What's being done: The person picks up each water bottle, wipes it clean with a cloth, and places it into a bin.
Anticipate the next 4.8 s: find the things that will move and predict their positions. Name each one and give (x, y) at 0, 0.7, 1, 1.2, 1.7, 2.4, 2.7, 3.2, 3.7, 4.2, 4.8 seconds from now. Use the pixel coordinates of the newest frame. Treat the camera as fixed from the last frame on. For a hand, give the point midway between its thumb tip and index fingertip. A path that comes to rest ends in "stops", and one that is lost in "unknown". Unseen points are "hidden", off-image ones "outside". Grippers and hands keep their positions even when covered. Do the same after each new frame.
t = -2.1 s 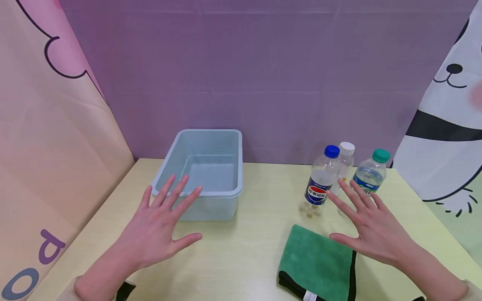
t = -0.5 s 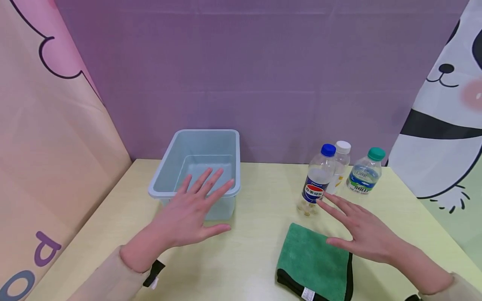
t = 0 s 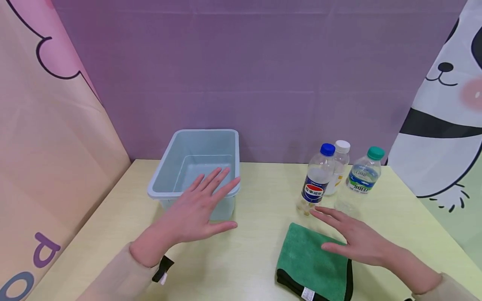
green cloth with black trim: (315, 263) (315, 263) (315, 263) (315, 263) (315, 263) (312, 263) (311, 266) (316, 271) (327, 269) (342, 262) (355, 250)
left hand: (232, 199) (245, 196) (251, 193) (254, 191) (260, 191) (276, 195) (276, 194) (278, 192) (280, 189) (284, 184) (291, 175)
right hand: (308, 225) (301, 233) (299, 235) (297, 237) (293, 247) (290, 251) (291, 255) (297, 253) (309, 249) (325, 240) (340, 230)

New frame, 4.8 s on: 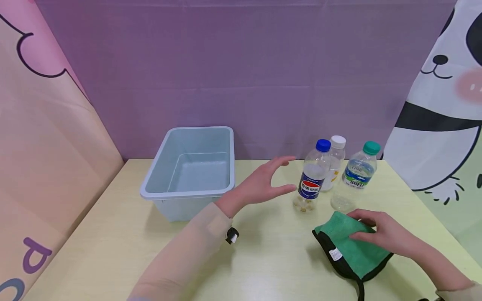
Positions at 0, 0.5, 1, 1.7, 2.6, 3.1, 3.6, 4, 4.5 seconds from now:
green cloth with black trim: (352, 246) (362, 236) (367, 234) (372, 226) (367, 223) (357, 219) (346, 215) (340, 213) (340, 211)
Pepsi bottle with blue cap: (312, 176) (312, 176) (312, 176) (313, 176) (307, 182) (293, 192) (282, 196) stops
left hand: (287, 172) (294, 162) (302, 159) (310, 158) (305, 164) (291, 173) (279, 177) stops
right hand: (337, 226) (347, 218) (352, 215) (360, 210) (356, 206) (349, 201) (338, 197) (331, 196) (331, 194)

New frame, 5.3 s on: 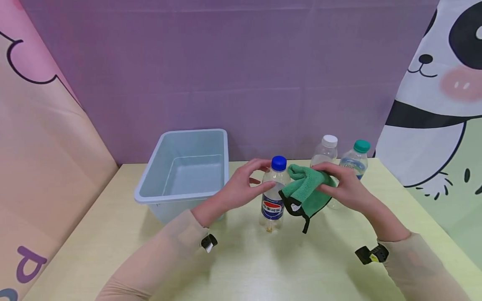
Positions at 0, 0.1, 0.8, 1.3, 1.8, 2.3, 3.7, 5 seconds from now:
green cloth with black trim: (308, 191) (307, 190) (295, 193) (286, 198) (289, 199) (293, 200) (298, 199) (299, 211)
right hand: (305, 178) (303, 177) (291, 180) (286, 179) (281, 175) (284, 182) (285, 176) (284, 186)

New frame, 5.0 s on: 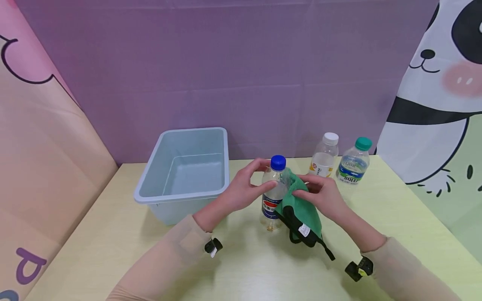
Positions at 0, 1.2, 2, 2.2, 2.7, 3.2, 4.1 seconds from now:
green cloth with black trim: (300, 210) (299, 225) (302, 198) (301, 196) (297, 213) (303, 229) (311, 210)
right hand: (285, 185) (281, 201) (288, 175) (286, 172) (282, 190) (279, 206) (299, 191)

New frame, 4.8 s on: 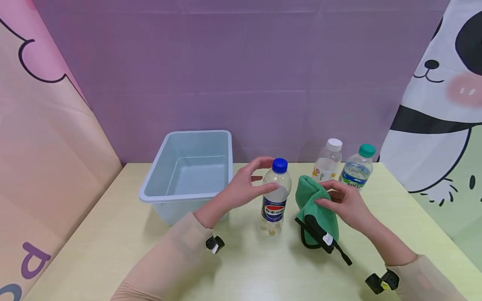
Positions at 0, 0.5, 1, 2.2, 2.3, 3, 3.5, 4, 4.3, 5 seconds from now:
green cloth with black trim: (317, 213) (318, 214) (315, 207) (295, 223) (299, 229) (300, 205) (301, 201) (299, 230) (301, 233) (302, 199)
right hand: (307, 194) (308, 196) (308, 186) (280, 200) (279, 205) (287, 184) (286, 179) (279, 207) (278, 209) (287, 177)

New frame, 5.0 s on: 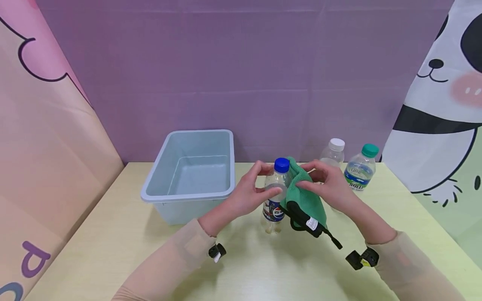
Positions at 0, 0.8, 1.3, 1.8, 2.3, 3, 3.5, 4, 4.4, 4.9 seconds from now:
green cloth with black trim: (304, 199) (296, 223) (302, 234) (302, 203) (302, 202) (303, 235) (299, 216) (304, 201) (304, 202) (314, 208)
right hand: (289, 177) (284, 199) (281, 207) (289, 181) (289, 181) (280, 209) (285, 193) (290, 178) (294, 179) (304, 185)

